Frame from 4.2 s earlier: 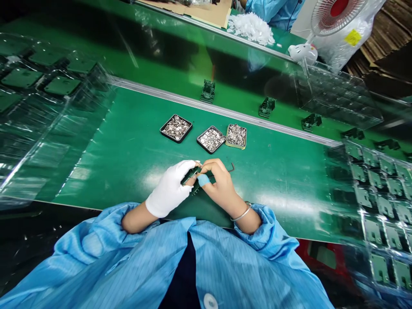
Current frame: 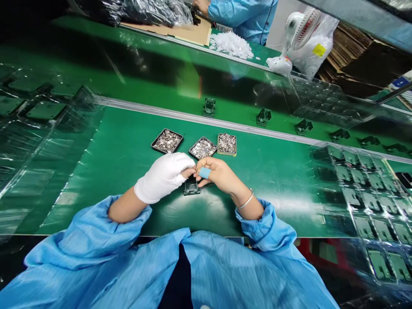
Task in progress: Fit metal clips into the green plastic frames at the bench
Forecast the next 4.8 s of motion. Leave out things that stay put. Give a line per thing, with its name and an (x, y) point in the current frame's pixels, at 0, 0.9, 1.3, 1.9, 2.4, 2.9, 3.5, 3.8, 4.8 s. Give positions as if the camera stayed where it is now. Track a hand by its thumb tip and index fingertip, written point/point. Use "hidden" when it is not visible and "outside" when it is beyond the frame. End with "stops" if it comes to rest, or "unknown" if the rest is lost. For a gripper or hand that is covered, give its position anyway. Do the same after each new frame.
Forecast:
green plastic frame: (191, 186) (191, 186) (191, 187) (192, 192) (187, 182) (184, 186) (183, 186) (182, 186) (191, 190)
L-shaped hex key: hidden (227, 176) (227, 176) (227, 176) (208, 186) (199, 182) (200, 186) (202, 181) (223, 176)
left hand: (195, 168)/(189, 175) (193, 191)/(193, 173) (196, 192)/(195, 172) (191, 179)/(189, 182) (186, 194)/(183, 174) (180, 194)/(180, 172) (181, 195)/(180, 169) (181, 194)/(180, 175) (190, 197)/(184, 167)
right hand: (193, 172)/(196, 173) (206, 182)/(197, 180) (206, 181)/(198, 181) (203, 184)/(195, 182) (213, 184)/(205, 185) (205, 183)/(196, 183) (208, 188)/(197, 189) (206, 181)/(200, 183) (229, 148)/(225, 148)

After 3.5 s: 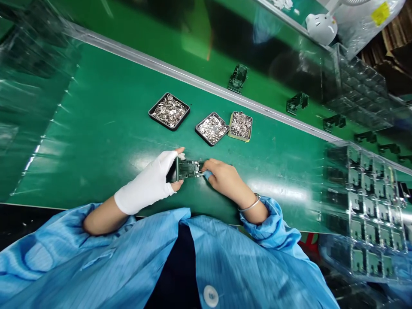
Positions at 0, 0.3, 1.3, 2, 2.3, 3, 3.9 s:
green plastic frame: (187, 169) (186, 169) (199, 178) (199, 178) (199, 178) (194, 170) (196, 172)
L-shaped hex key: (206, 172) (209, 167) (234, 163) stops
left hand: (183, 178)/(184, 148) (184, 177)/(184, 157) (194, 183)/(191, 148) (206, 161)/(194, 171) (196, 162)/(186, 168) (193, 161)/(197, 157) (183, 151)/(182, 136)
right hand: (213, 174)/(200, 172) (212, 166)/(205, 168) (242, 131)/(237, 131) (208, 160)/(204, 162) (201, 165)/(196, 166) (201, 163)/(197, 163) (216, 153)/(211, 146)

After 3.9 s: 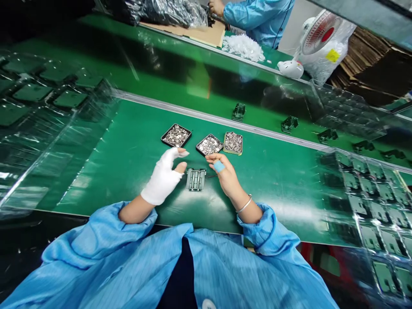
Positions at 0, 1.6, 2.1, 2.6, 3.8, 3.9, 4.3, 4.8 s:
green plastic frame: hidden hidden (58, 83) (60, 63) (197, 183) stops
left hand: (185, 162)/(185, 151) outside (61, 105)/(72, 95) (79, 88)/(23, 48) (180, 136)/(177, 140) (180, 135)/(178, 138) (179, 137)/(176, 140) (175, 130)/(173, 133)
right hand: (211, 162)/(208, 158) (203, 188)/(193, 180) (206, 178)/(199, 175) (205, 175)/(198, 172) (203, 188)/(195, 166) (204, 188)/(196, 168) (199, 187)/(195, 167) (204, 182)/(197, 166)

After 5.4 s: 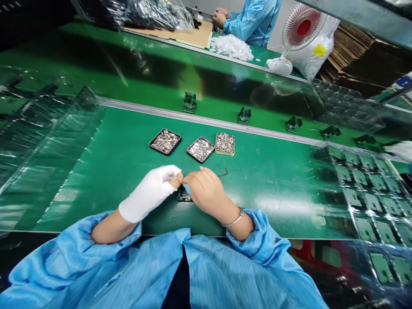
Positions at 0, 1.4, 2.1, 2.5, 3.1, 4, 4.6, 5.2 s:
green plastic frame: (185, 193) (185, 187) (192, 183) (186, 185) (180, 191) (180, 191) (180, 185) (187, 187)
left hand: (184, 177)/(180, 182) (189, 191)/(191, 175) (195, 186)/(193, 172) (186, 182)/(189, 178) (174, 175)/(177, 168) (183, 179)/(185, 179) (185, 191)/(183, 174) (190, 195)/(189, 175)
right hand: (187, 187)/(179, 186) (195, 182)/(190, 183) (202, 179)/(195, 177) (200, 186)/(187, 179) (204, 155)/(197, 155) (180, 183)/(187, 179) (196, 183)/(193, 186) (203, 184)/(192, 182)

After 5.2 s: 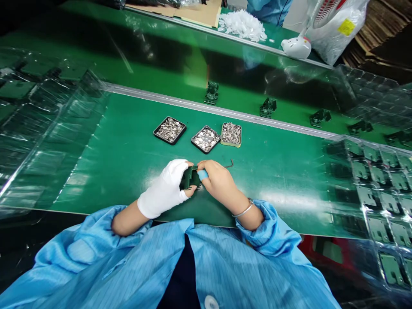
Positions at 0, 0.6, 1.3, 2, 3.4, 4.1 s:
green plastic frame: (191, 178) (190, 184) (197, 164) (191, 179) (189, 176) (184, 173)
L-shaped hex key: (228, 166) (228, 166) (213, 169) (214, 172) (215, 169) (229, 161)
left hand: (194, 186)/(193, 166) (189, 173)/(189, 177) (191, 177)/(188, 147) (186, 187)/(188, 165) (186, 186)/(185, 170) (187, 189)/(177, 160)
right hand: (208, 175)/(196, 172) (199, 176)/(194, 175) (219, 169)/(212, 169) (215, 179)/(203, 178) (213, 177)/(205, 177) (198, 179)/(197, 179)

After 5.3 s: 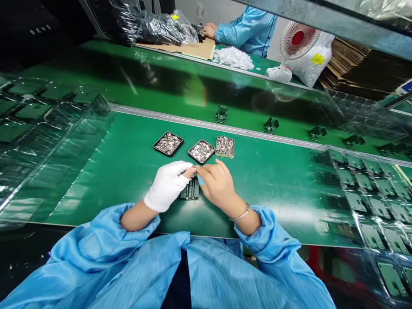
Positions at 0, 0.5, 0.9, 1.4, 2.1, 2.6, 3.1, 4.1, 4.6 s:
green plastic frame: (190, 188) (190, 188) (190, 188) (192, 186) (190, 188) (191, 186) (192, 178) hidden hidden
left hand: (195, 168)/(194, 174) (187, 177)/(186, 178) (183, 178)/(177, 187) (190, 180)/(196, 176) (191, 177)/(193, 180) (183, 172)/(183, 159) (191, 188)/(189, 164) unknown
right hand: (201, 179)/(192, 170) (192, 178)/(189, 177) (188, 181)/(185, 181) (198, 176)/(195, 177) (197, 180)/(192, 180) (202, 170)/(200, 166) (195, 180)/(198, 164) (201, 191)/(191, 176) (208, 175)/(203, 170)

